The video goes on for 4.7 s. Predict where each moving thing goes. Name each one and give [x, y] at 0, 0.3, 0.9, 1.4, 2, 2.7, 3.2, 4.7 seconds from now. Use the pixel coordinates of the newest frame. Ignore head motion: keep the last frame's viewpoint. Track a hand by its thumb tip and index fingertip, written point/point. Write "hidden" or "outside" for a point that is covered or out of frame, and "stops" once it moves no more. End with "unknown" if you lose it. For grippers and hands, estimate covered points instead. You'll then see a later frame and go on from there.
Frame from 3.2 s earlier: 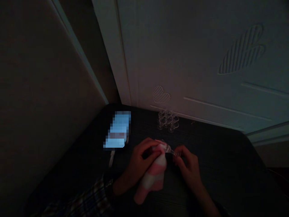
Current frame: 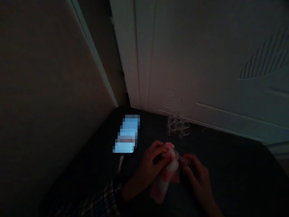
pink and white striped cloth: [165, 173] [166, 173] [166, 173] [167, 183] [165, 177] [166, 175] stops
right hand: [183, 165]/[182, 161] [187, 163]/[183, 169] [182, 165]/[184, 155] [185, 167]/[184, 170] [181, 166]/[185, 156] [182, 166]/[183, 153] [185, 164]/[185, 159] [184, 167]/[184, 151]

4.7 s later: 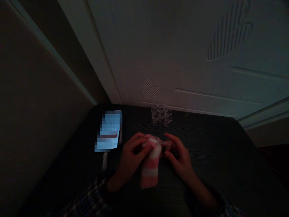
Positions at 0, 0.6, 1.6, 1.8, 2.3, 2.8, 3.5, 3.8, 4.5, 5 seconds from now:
pink and white striped cloth: [151, 162] [153, 168] [153, 163] [154, 165] [153, 163] [151, 159] [152, 156] [153, 151] [155, 154] [155, 155]
small clear stemmed glass: [162, 143] [163, 147] [163, 144] [163, 144] [161, 143] [160, 143] [162, 141] [160, 143] [160, 150] [160, 151]
left hand: [152, 147]/[152, 145] [154, 152]/[155, 150] [155, 150]/[156, 148] [154, 149]/[156, 146] [151, 147]/[153, 144] [151, 147]/[152, 144] [148, 144]/[150, 137] [152, 147]/[150, 132] [155, 149]/[154, 141] [156, 150]/[155, 146]
right hand: [167, 152]/[166, 137] [170, 149]/[167, 152] [169, 146]/[165, 147] [170, 144]/[164, 149] [166, 149]/[164, 141] [168, 146]/[162, 143] [167, 146]/[165, 148] [166, 148]/[165, 149] [165, 154]/[163, 151] [167, 152]/[167, 147]

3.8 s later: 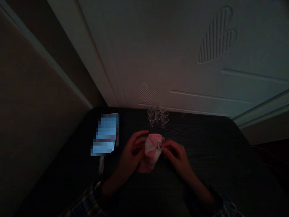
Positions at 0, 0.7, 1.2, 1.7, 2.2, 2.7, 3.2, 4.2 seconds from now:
pink and white striped cloth: [151, 153] [152, 156] [152, 157] [151, 155] [149, 151] [153, 150] [158, 164] [150, 163]
small clear stemmed glass: [158, 145] [157, 152] [158, 153] [158, 149] [158, 150] [162, 145] [165, 150] [161, 147]
left hand: [150, 149]/[147, 134] [152, 151]/[151, 143] [153, 152]/[153, 148] [150, 150]/[144, 147] [146, 146]/[144, 147] [150, 150]/[156, 146] [155, 158]/[163, 155] [151, 147]/[152, 146]
right hand: [163, 149]/[162, 151] [163, 155]/[160, 153] [165, 154]/[164, 148] [166, 152]/[162, 144] [163, 155]/[164, 146] [168, 152]/[170, 143] [174, 149]/[171, 143] [170, 151]/[168, 144]

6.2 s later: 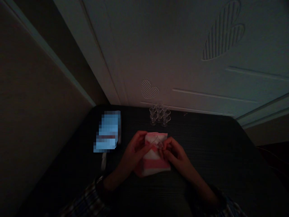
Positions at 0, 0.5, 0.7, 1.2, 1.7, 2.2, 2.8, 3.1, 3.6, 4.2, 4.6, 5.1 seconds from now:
pink and white striped cloth: [154, 154] [154, 156] [151, 154] [152, 154] [151, 156] [153, 161] [152, 161] [151, 160] [151, 162] [150, 162] stops
small clear stemmed glass: [158, 145] [158, 148] [157, 145] [157, 145] [155, 145] [161, 145] [198, 123] [202, 118] [203, 120] [202, 118] [202, 117] [200, 115]
left hand: [152, 145]/[148, 136] [154, 149]/[151, 136] [152, 146]/[148, 133] [153, 147]/[148, 133] [154, 148]/[149, 135] [155, 150]/[151, 135] [155, 147]/[150, 134] [154, 146]/[151, 136] [155, 147]/[155, 144] [155, 148]/[156, 145] [154, 147]/[156, 145] [152, 143]/[152, 144]
right hand: [164, 151]/[164, 151] [162, 150]/[162, 147] [161, 151]/[162, 141] [161, 149]/[163, 144] [161, 149]/[158, 144] [166, 145]/[164, 144] [193, 124]/[191, 125] [197, 119]/[196, 121] [197, 120]/[197, 122] [197, 121]/[197, 121] [199, 122]/[207, 116] [192, 126]/[187, 125]

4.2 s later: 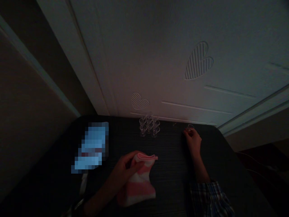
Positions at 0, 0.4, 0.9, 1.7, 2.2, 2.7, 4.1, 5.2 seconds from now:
small clear stemmed glass: [156, 131] [156, 131] [156, 131] [156, 131] [155, 131] [157, 130] [154, 146] [146, 158]
left hand: [145, 162]/[146, 159] [144, 162]/[146, 159] [142, 158]/[142, 158] [142, 159]/[143, 159] [142, 159]/[142, 159] [142, 159]/[143, 159] [141, 157]/[142, 157] [136, 153]/[138, 151]
right hand: [185, 131]/[186, 131] [188, 133]/[194, 126] [181, 136]/[177, 136] [162, 145]/[156, 137] [159, 146]/[152, 137] [160, 146]/[154, 136] [162, 153]/[161, 155] [153, 163]/[153, 163]

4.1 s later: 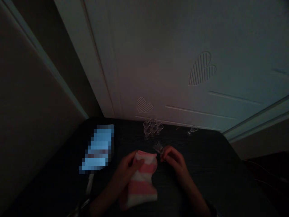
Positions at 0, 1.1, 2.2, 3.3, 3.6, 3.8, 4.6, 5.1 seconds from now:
pink and white striped cloth: [142, 179] [142, 178] [144, 181] [141, 184] [139, 180] [141, 187] [143, 185] [145, 188]
small clear stemmed glass: [158, 148] [150, 160] [152, 160] [151, 160] [150, 156] [152, 161] [153, 168] [153, 172]
left hand: [146, 159]/[146, 159] [140, 155]/[143, 153] [145, 162]/[146, 153] [145, 162]/[143, 157] [142, 158]/[142, 153] [146, 163]/[146, 162] [147, 167]/[147, 164] [147, 173]/[149, 167]
right hand: [166, 156]/[165, 159] [157, 166]/[157, 166] [157, 164]/[158, 161] [155, 163]/[155, 158] [157, 162]/[156, 152] [159, 160]/[157, 153] [159, 166]/[161, 168] [160, 169]/[161, 177]

